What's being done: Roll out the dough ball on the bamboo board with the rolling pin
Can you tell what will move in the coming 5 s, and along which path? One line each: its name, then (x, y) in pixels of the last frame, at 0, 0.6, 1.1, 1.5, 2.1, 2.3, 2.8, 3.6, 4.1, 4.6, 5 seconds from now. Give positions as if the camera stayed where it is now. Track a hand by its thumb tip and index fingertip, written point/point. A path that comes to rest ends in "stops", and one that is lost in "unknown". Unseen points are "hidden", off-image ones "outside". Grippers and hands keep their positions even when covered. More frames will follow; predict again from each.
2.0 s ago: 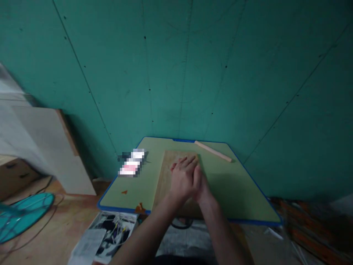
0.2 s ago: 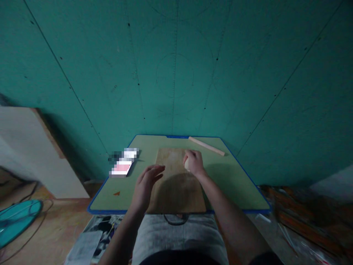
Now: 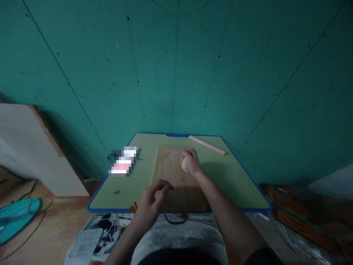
pale dough ball: (186, 165) (185, 170) (186, 173) (177, 175) (180, 181) (180, 182) (180, 179) (181, 173) (178, 165) (175, 166) (173, 166)
left hand: (168, 186)/(171, 190) (163, 187)/(166, 194) (176, 170)/(173, 160) (181, 182)/(177, 160) (179, 185)/(183, 171) (178, 184)/(181, 170) (177, 179)/(179, 171) (177, 178)/(179, 171) (177, 170)/(181, 169) unknown
right hand: (180, 151)/(181, 163) (178, 167)/(180, 170) (186, 156)/(182, 164) (178, 176)/(176, 168) (185, 175)/(182, 176) (186, 174)/(181, 176) (183, 179)/(179, 174) (189, 169)/(187, 165) (223, 183)/(216, 183) (195, 176)/(187, 172) (180, 165)/(176, 161)

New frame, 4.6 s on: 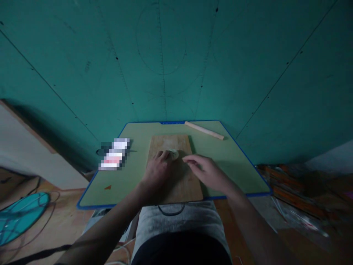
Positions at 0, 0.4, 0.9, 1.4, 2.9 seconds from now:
right hand: (190, 166)/(181, 162) (174, 155)/(170, 151) (172, 157)/(171, 151) (172, 157)/(173, 157) (177, 152)/(176, 155)

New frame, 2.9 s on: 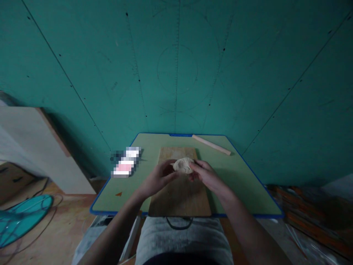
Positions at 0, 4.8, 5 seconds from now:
left hand: (179, 173)/(180, 165) (131, 206)/(137, 190) (132, 202)/(137, 189)
right hand: (187, 164)/(185, 167) (212, 203)/(204, 189) (207, 204)/(197, 194)

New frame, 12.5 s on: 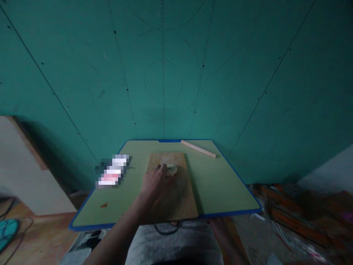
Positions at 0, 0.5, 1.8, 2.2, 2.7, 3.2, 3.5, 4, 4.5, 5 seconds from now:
pale dough ball: (170, 170) (174, 177) (166, 171) (167, 176) (168, 171) (167, 174) (167, 170) (168, 164) (176, 163) (173, 169)
left hand: (170, 176)/(165, 170) (171, 185)/(169, 184) (143, 176)/(148, 180) (153, 183)/(154, 182) (153, 185)/(152, 188) stops
right hand: (207, 211)/(204, 217) (219, 258)/(207, 242) (156, 156)/(153, 153) (155, 159)/(154, 157) (171, 152)/(167, 152) (160, 169)/(160, 172) (160, 160)/(165, 167) (162, 151)/(166, 158) (171, 161)/(169, 164) (174, 161)/(172, 165)

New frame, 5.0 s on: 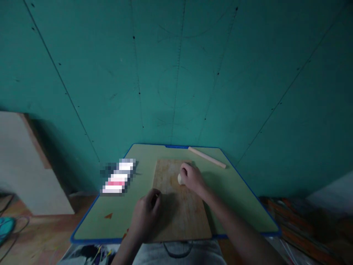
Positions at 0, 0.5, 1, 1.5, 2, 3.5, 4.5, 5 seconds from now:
pale dough ball: (182, 178) (180, 177) (173, 172) hidden hidden hidden (176, 187) (171, 168)
left hand: (160, 197)/(162, 200) (160, 197)/(162, 200) (160, 196)/(162, 200) (160, 196)/(162, 201) (161, 196)/(162, 201) (162, 204)/(167, 205) (180, 243)/(185, 249) (184, 251)/(186, 254)
right hand: (183, 170)/(180, 174) (176, 177)/(176, 176) (165, 172)/(167, 168) (174, 183)/(170, 182) (166, 169)/(166, 171) (175, 177)/(180, 183) (169, 174)/(169, 181) (167, 158)/(168, 162)

